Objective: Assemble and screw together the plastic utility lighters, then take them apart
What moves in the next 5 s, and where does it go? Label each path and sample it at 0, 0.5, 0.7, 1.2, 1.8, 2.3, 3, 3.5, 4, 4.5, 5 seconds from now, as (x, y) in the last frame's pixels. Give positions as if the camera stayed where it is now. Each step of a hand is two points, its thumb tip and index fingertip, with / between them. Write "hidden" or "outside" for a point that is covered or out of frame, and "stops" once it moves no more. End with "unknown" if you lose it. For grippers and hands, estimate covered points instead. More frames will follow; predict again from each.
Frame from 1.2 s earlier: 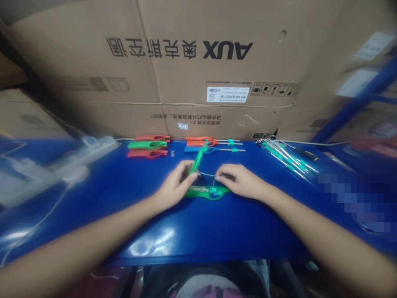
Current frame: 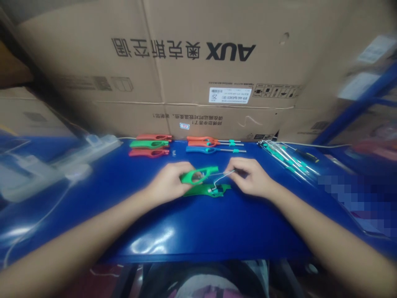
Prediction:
green lighter front shell: (198, 175) (188, 163) (190, 164) (196, 170) (200, 182) (199, 179) (198, 180) (192, 181) (198, 178) (192, 174) (162, 169)
green lighter back shell: (207, 190) (207, 190) (207, 190) (207, 190) (207, 190) (207, 190) (210, 189) (202, 181) (205, 182) (198, 178) (166, 173)
lighter nozzle and fuel assembly: (226, 175) (241, 155) (223, 166) (210, 187) (223, 193) (223, 190) (219, 191) (233, 202) (231, 200) (261, 154) (264, 151)
left hand: (199, 183)/(196, 182) (195, 176)/(192, 173) (204, 181)/(203, 175) (213, 188)/(214, 181) (199, 192)/(203, 185) (199, 192)/(201, 183) (201, 194)/(201, 184) (191, 193)/(192, 178) (195, 189)/(200, 177) (188, 183)/(192, 172) (150, 177)/(158, 172)
right hand: (229, 172)/(229, 178) (239, 155)/(243, 160) (226, 167)/(228, 169) (210, 194)/(208, 179) (227, 187)/(222, 189) (220, 184)/(216, 187) (213, 198)/(216, 191) (235, 189)/(227, 191) (234, 202)/(240, 202) (260, 157)/(262, 155) (262, 158)/(266, 155)

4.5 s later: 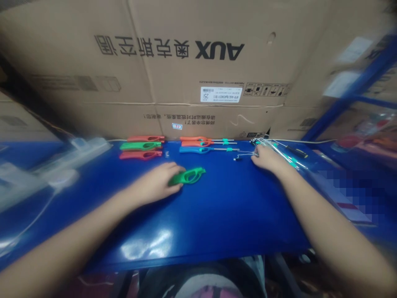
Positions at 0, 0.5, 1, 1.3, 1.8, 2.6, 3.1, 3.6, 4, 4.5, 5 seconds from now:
green lighter front shell: (185, 175) (154, 172) (145, 166) (139, 163) (149, 162) (132, 164) stops
green lighter back shell: (190, 180) (157, 176) hidden hidden hidden hidden hidden hidden hidden hidden hidden
blue lighter front shell: (194, 150) (194, 150) (194, 150) (194, 150) (197, 155) (196, 189) (199, 191) (200, 193) (201, 194) (201, 190) (192, 168)
lighter nozzle and fuel assembly: (225, 150) (225, 150) (225, 150) (225, 150) (227, 165) (245, 182) (251, 187) (253, 187) (254, 191) (229, 184) (207, 179)
left hand: (181, 185)/(186, 174) (142, 181)/(150, 174) unknown
right hand: (252, 156)/(255, 153) (255, 156)/(258, 153) (246, 151)/(246, 146) (228, 161)/(225, 154) (233, 169)/(228, 167) (202, 199)/(209, 184) (205, 204)/(210, 187) (206, 203)/(208, 189) (204, 207)/(207, 191) (205, 202)/(208, 182) (207, 180)/(211, 186)

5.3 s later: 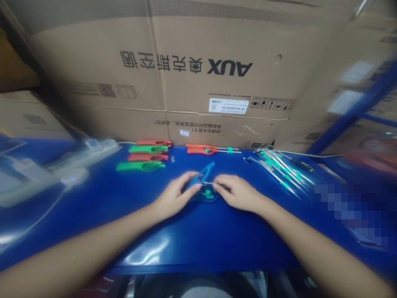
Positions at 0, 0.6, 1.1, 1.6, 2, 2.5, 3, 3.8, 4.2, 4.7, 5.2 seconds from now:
blue lighter front shell: (200, 176) (192, 173) (195, 179) (195, 180) (190, 172) (189, 176) (187, 176) (190, 171) (182, 175) (197, 195) (194, 195)
lighter nozzle and fuel assembly: (211, 184) (211, 184) (215, 181) (215, 178) (216, 178) (216, 186) (217, 185) (214, 183) (210, 193) (213, 198) (214, 196)
left hand: (200, 186)/(202, 176) (200, 185)/(194, 171) (203, 192)/(195, 185) (200, 191)/(197, 182) (195, 183)/(192, 174) (193, 194)/(190, 183) (189, 195)/(187, 186) (194, 179)/(194, 174) (195, 182)/(194, 176) (205, 202)/(204, 195) (202, 200)/(204, 196)
right hand: (215, 186)/(216, 193) (215, 185)/(216, 190) (217, 187)/(218, 193) (219, 180)/(230, 190) (224, 181)/(232, 191) (228, 185)/(236, 191) (226, 186)/(239, 190) (218, 193)/(219, 197) (211, 201)/(211, 210) (210, 205)/(214, 202) (208, 202)/(213, 202)

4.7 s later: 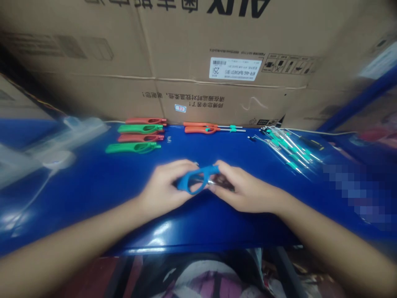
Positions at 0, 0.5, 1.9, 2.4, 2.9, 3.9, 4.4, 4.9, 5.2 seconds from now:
blue lighter front shell: (195, 179) (192, 179) (190, 160) (192, 171) (192, 173) (189, 159) (190, 157) (197, 159) (203, 159)
lighter nozzle and fuel assembly: (214, 181) (215, 179) (210, 176) (216, 177) (217, 177) (212, 173) (210, 180) (213, 171) (248, 137)
left hand: (205, 186)/(204, 179) (202, 184)/(204, 180) (205, 173)/(204, 172) (206, 187)/(203, 188) (203, 177)/(200, 180) (195, 168)/(191, 167) (202, 168)/(198, 166) (210, 178)/(207, 168) (208, 175)/(202, 162)
right hand: (211, 189)/(215, 186) (209, 186)/(214, 186) (212, 178)/(229, 183) (210, 184)/(221, 180) (212, 183)/(225, 182) (215, 178)/(214, 174) (215, 182)/(211, 177) (210, 176)/(216, 180) (240, 134)/(243, 147)

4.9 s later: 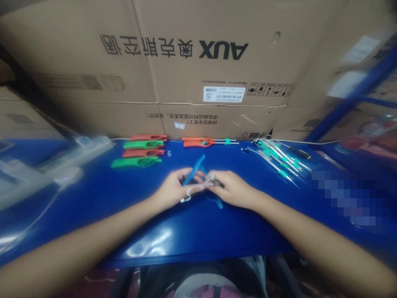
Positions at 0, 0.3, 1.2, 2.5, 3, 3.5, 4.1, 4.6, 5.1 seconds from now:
blue lighter front shell: (194, 171) (199, 171) (211, 179) (211, 181) (185, 176) (164, 165) (140, 152) stops
blue lighter back shell: (213, 196) (213, 196) (218, 188) (213, 186) (187, 179) hidden hidden hidden hidden
lighter nozzle and fuel assembly: (209, 181) (238, 150) (267, 147) hidden hidden hidden hidden hidden hidden
orange lighter front shell: (197, 144) (197, 144) (197, 144) (200, 145) (203, 154) (193, 167) (196, 167) (202, 188) (202, 190)
lighter nozzle and fuel assembly: (226, 142) (226, 142) (226, 142) (235, 144) (240, 150) (228, 156) (226, 156) (238, 166) (252, 177)
left hand: (206, 187)/(204, 178) (205, 185)/(199, 173) (205, 193)/(214, 178) (201, 186)/(206, 178) (167, 178)/(177, 174) unknown
right hand: (206, 186)/(212, 190) (230, 147)/(235, 159) (269, 152)/(270, 145) (215, 153)/(211, 148) (216, 158)/(217, 157) (202, 171)/(198, 165) (245, 157)/(245, 153) (212, 191)/(214, 176) (211, 199)/(215, 188)

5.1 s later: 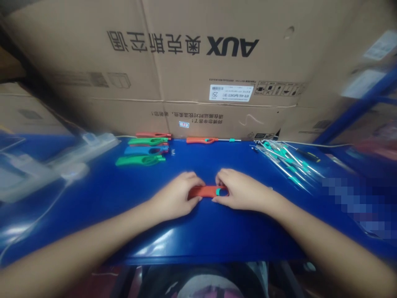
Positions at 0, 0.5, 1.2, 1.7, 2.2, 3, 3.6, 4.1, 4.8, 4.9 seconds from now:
orange lighter front shell: (207, 191) (209, 193) (209, 195) (209, 192) (207, 176) (185, 158) (197, 173) (197, 174) (192, 169) (191, 167)
orange lighter back shell: hidden hidden hidden hidden (211, 188) (202, 187) stops
lighter nozzle and fuel assembly: (260, 180) (278, 196) (276, 199) (253, 184) (232, 172) (218, 177) (217, 179) (217, 180) (208, 184) (210, 182)
left hand: (199, 197)/(206, 190) (204, 198)/(207, 192) (205, 200)/(206, 193) (208, 197)/(214, 190) (206, 183)/(206, 174) (189, 169)/(188, 168) (200, 182)/(198, 180) (197, 184)/(189, 185) (210, 187)/(209, 180) (205, 183)/(205, 175)
right hand: (215, 201)/(220, 190) (216, 203)/(223, 192) (215, 203)/(222, 195) (216, 200)/(219, 192) (219, 180)/(221, 178) (221, 179)/(226, 185) (220, 178)/(221, 184) (225, 176)/(227, 183) (209, 188)/(208, 184) (216, 184)/(211, 184)

